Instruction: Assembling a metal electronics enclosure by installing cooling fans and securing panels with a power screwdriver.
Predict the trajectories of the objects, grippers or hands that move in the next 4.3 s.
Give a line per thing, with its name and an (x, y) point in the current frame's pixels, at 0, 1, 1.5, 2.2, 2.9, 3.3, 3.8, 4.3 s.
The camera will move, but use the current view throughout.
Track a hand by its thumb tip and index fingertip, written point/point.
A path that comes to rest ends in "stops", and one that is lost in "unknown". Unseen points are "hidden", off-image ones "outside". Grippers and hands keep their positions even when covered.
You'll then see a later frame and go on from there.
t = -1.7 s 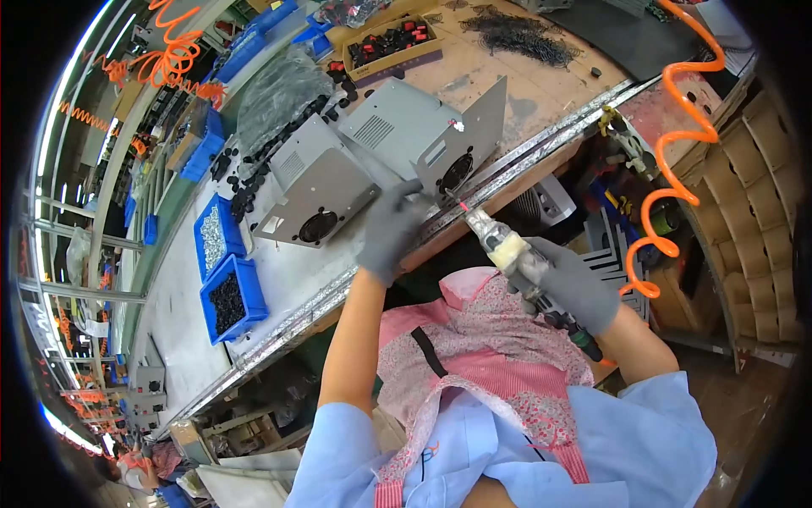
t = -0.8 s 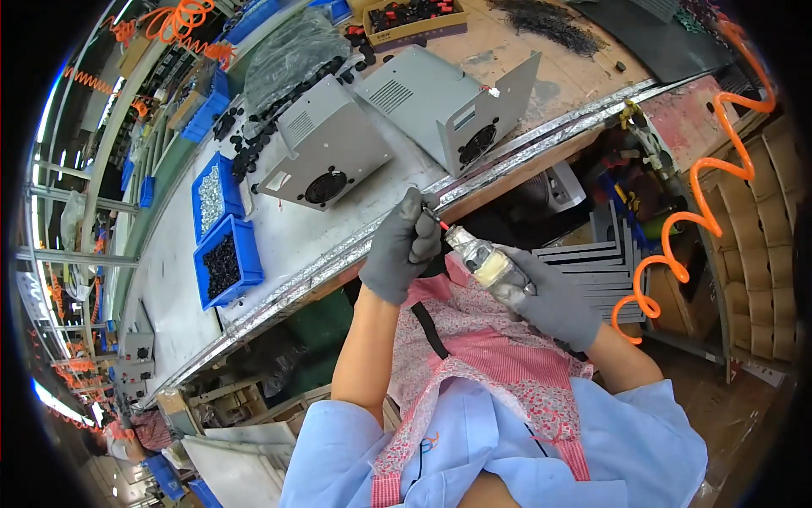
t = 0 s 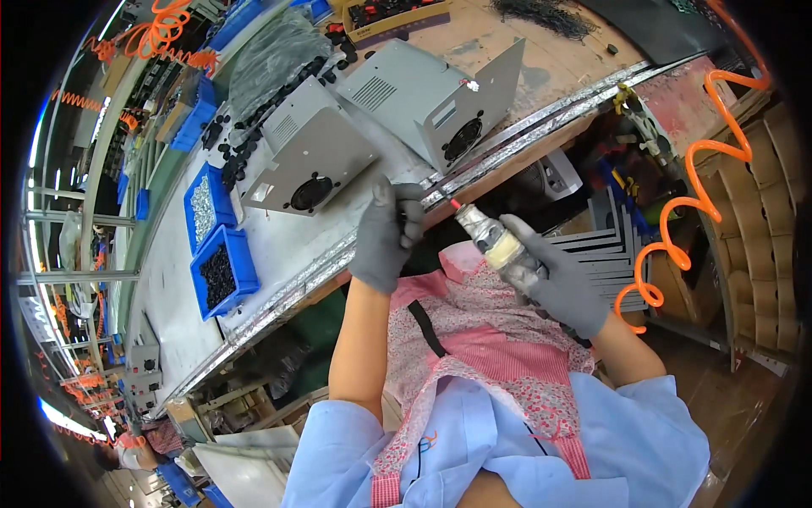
power screwdriver: (509, 254) (513, 228) (513, 255) (502, 262) (500, 270) (507, 258) (539, 208) (542, 191)
left hand: (393, 182)/(413, 187) (424, 151)/(436, 165) (398, 188)/(416, 171) (394, 183)/(418, 197) (425, 188)/(429, 193) (411, 177)/(430, 179) (469, 161)/(448, 145) (470, 162)/(453, 146)
right hand: (511, 274)/(506, 221) (516, 226)/(506, 194) (517, 263)/(506, 218) (504, 277)/(496, 226) (505, 286)/(492, 235) (511, 273)/(504, 226) (545, 219)/(539, 178) (548, 203)/(539, 168)

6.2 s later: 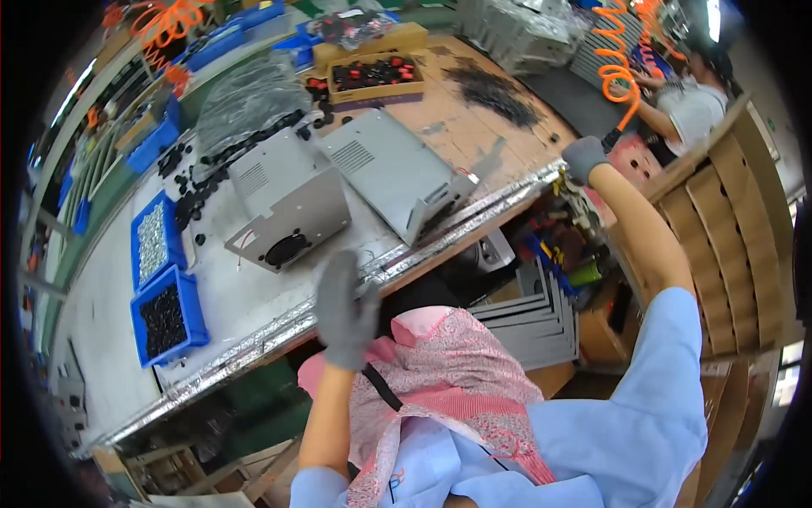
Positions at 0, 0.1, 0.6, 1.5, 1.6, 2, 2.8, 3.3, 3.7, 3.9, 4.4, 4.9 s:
power screwdriver: (584, 165) (574, 145) (571, 148) (566, 155) stops
grey metal panel with fan: (403, 175) (389, 170) (358, 194) (355, 195) (353, 194) (366, 201) (340, 187) (341, 181) (346, 197) stops
red rocker switch: hidden hidden hidden hidden hidden hidden (368, 228) (351, 215) (356, 223) stops
red rocker switch: hidden hidden hidden hidden hidden hidden hidden hidden (408, 235) (359, 247) (330, 274) (285, 239)
left hand: (353, 291)/(333, 263) (423, 249)/(396, 215) (376, 271)/(354, 249) (378, 278)/(356, 250) (377, 276)/(354, 249) (381, 259)/(361, 242) (370, 234)/(349, 208) (365, 218)/(338, 190) (334, 280)/(338, 253) (318, 304)/(323, 269) (291, 316)/(264, 292) (216, 275)/(223, 241)
right hand: (574, 165)/(573, 162) (563, 166)/(560, 158) (440, 87)/(441, 78) (444, 64)/(432, 67) (453, 70)/(438, 72) (506, 217)/(477, 202) (380, 242)/(380, 197) (379, 221)/(383, 196) (349, 301)/(340, 230) (311, 327)/(294, 266) (296, 326)/(267, 286) (256, 279)/(235, 259)

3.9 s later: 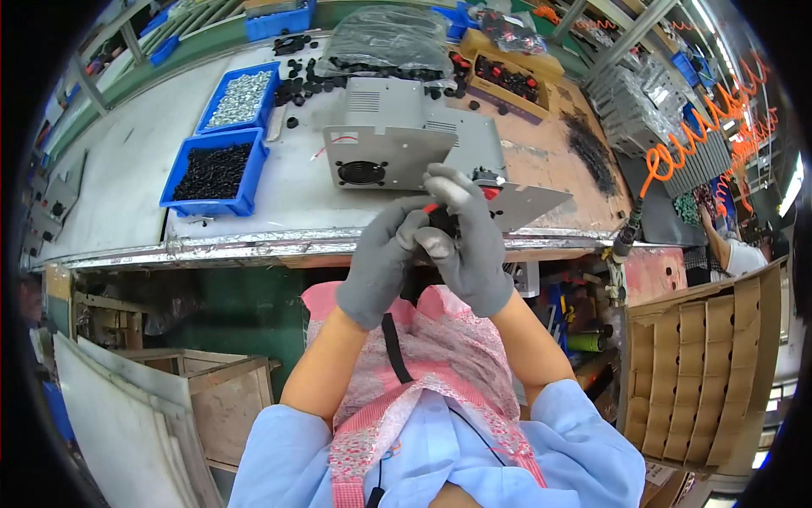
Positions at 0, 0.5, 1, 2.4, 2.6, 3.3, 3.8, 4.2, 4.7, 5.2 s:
grey metal panel with fan: (482, 165) (482, 165) (482, 165) (478, 173) (478, 173) (477, 167) (409, 137) (215, 55) (118, 153) (123, 146)
grey metal panel with fan: (384, 137) (384, 137) (384, 137) (389, 136) (390, 136) (155, 124) (84, 208) stops
red rocker switch: (488, 188) (488, 188) (488, 188) (476, 213) (479, 228) (489, 229) (416, 221) (206, 177) (83, 163) (91, 155)
red rocker switch: (435, 212) (396, 221) (378, 170) hidden hidden hidden (63, 220) stops
left hand: (430, 225)/(433, 204) (376, 228)/(365, 193) (336, 149)/(348, 129) (388, 159)/(380, 132) (381, 155)/(373, 136) (130, 138)/(124, 127) (284, 147)/(283, 87) (209, 176)/(209, 161) (116, 181)/(98, 180) (171, 209)/(154, 201)
right hand: (422, 239)/(436, 182) (380, 237)/(379, 187) (362, 178)/(361, 148) (516, 230)/(539, 210) (524, 243)/(538, 230) (538, 241)/(547, 236) (504, 224)/(499, 217) (371, 193)/(357, 188) (420, 220)/(420, 208) (423, 222)/(423, 212)

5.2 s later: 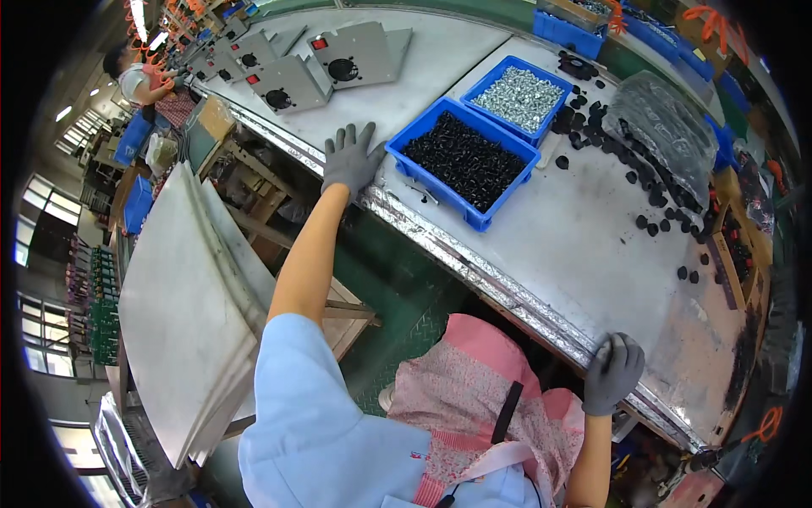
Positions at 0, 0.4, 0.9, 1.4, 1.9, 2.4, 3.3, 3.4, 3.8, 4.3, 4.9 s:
bare grey vented metal panel: hidden hidden hidden hidden hidden hidden outside (621, 494) (629, 330) (637, 347) (628, 293)
bare grey vented metal panel: hidden hidden hidden hidden hidden hidden hidden hidden hidden (693, 367) (609, 405)
left hand: (385, 146)/(368, 124) (383, 138)/(373, 118) (400, 143)/(400, 129) (421, 190)/(423, 169) (513, 248)/(528, 234) (572, 289)/(579, 264) (577, 300)/(582, 288) (586, 311)/(591, 297) (578, 301)/(598, 274) (594, 322)/(609, 270) (582, 321)/(597, 282)
right hand: (610, 345)/(616, 336) (607, 347)/(614, 341) (591, 457)/(605, 455) (514, 479)/(503, 478) (513, 480)/(505, 482) (509, 486)/(502, 486) outside outside/(637, 505) (672, 367)/(691, 342) (723, 338)/(731, 319) (668, 450)/(648, 457)

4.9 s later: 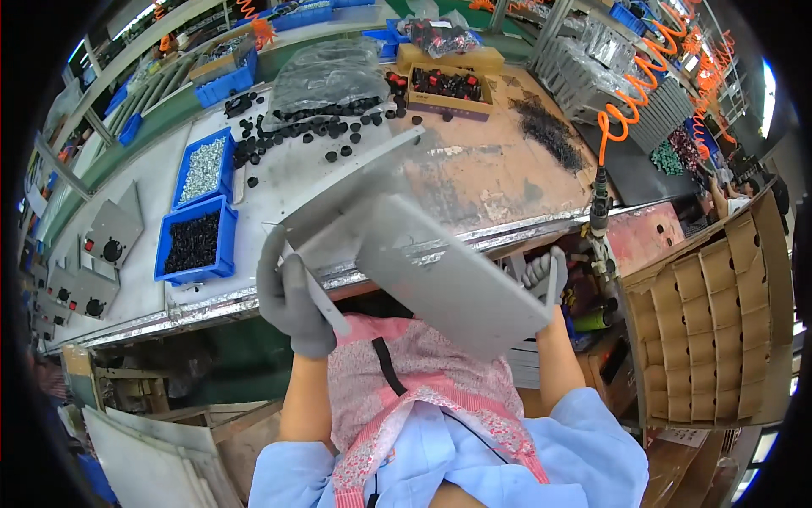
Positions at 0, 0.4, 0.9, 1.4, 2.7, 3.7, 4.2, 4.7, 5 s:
bare grey vented metal panel: (336, 210) (338, 244) (339, 227) stops
bare grey vented metal panel: (454, 279) (466, 233) (419, 215) stops
handful of black rubber feet: hidden hidden hidden hidden hidden (328, 123) (286, 180) (320, 169) (332, 161)
left hand: (295, 259)/(283, 230) (412, 305)/(412, 285) (358, 284)/(347, 271) (345, 227)/(331, 201) (346, 115)/(350, 118) (340, 120)/(333, 110) (294, 173)/(291, 160) (332, 167)/(326, 159) (342, 160)/(335, 155)
right hand: (555, 247)/(545, 270) (501, 277)/(487, 274) (472, 276)/(460, 273) (391, 204)/(402, 174) (368, 117)/(359, 113) (386, 161)/(388, 152) (381, 170)/(384, 157) (376, 180)/(375, 166) (411, 167)/(416, 155)

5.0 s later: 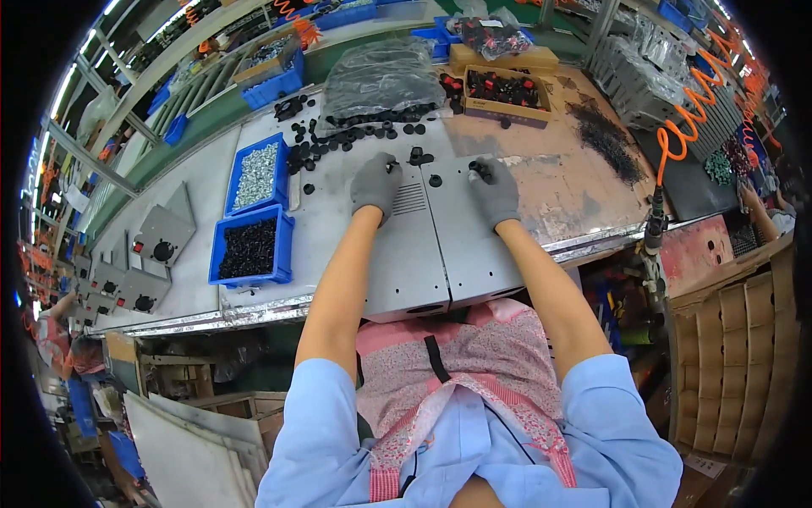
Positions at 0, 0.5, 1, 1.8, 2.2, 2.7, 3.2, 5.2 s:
handful of black rubber feet: (388, 168) (383, 193) (414, 238) (372, 248) (388, 248) (412, 247) (348, 164) hidden
round black rubber foot: hidden hidden hidden (372, 248) (377, 252) (384, 256) (391, 260) (391, 260)
left hand: (399, 167)/(392, 161) (380, 174)/(388, 171) (416, 230)/(418, 226) (387, 245)/(373, 234) (394, 265)/(383, 257) (380, 226)/(411, 226) (337, 152)/(347, 147) (239, 170)/(243, 165)
right hand: (469, 175)/(474, 163) (476, 177)/(481, 170) (456, 245)/(456, 236) (489, 235)/(491, 218) (502, 220)/(504, 214) (435, 199)/(430, 198) (550, 218)/(545, 214) (759, 248)/(752, 210)

